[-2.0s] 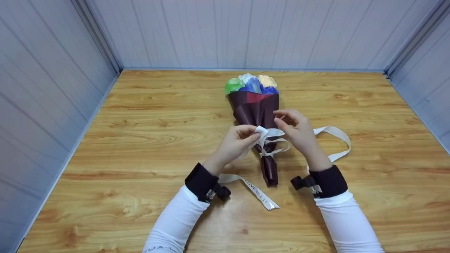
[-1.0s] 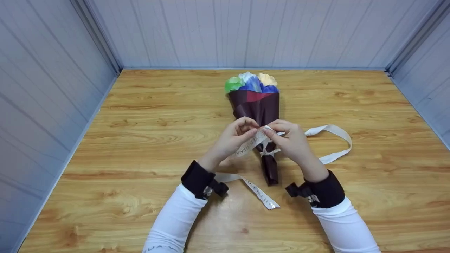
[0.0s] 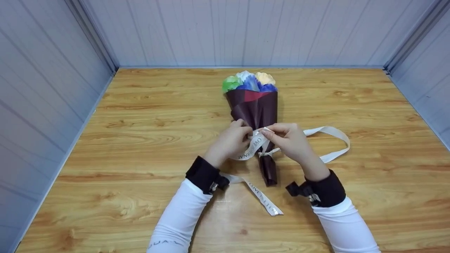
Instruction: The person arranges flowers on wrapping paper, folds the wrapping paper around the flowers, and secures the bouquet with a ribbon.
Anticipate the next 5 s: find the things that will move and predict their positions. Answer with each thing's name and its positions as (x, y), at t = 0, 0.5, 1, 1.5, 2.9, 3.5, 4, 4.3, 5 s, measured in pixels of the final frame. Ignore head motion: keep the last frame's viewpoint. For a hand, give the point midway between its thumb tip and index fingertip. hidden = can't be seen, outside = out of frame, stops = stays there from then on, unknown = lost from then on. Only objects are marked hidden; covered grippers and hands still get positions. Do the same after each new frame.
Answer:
left hand: (249, 138) (228, 138) (213, 124) (197, 97) (261, 162) (281, 190) (280, 188) (287, 184) (266, 130)

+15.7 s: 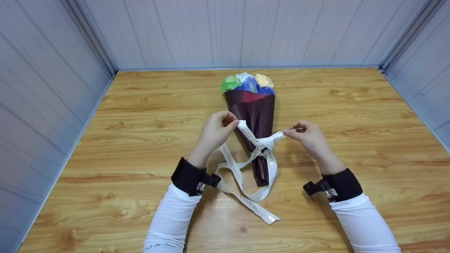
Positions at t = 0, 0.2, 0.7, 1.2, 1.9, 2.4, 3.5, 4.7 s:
left hand: (236, 121) (234, 122) (232, 124) (235, 126) (229, 128) (227, 123) (223, 127) (219, 135)
right hand: (284, 130) (286, 130) (286, 129) (288, 129) (288, 131) (288, 135) (297, 133) (305, 137)

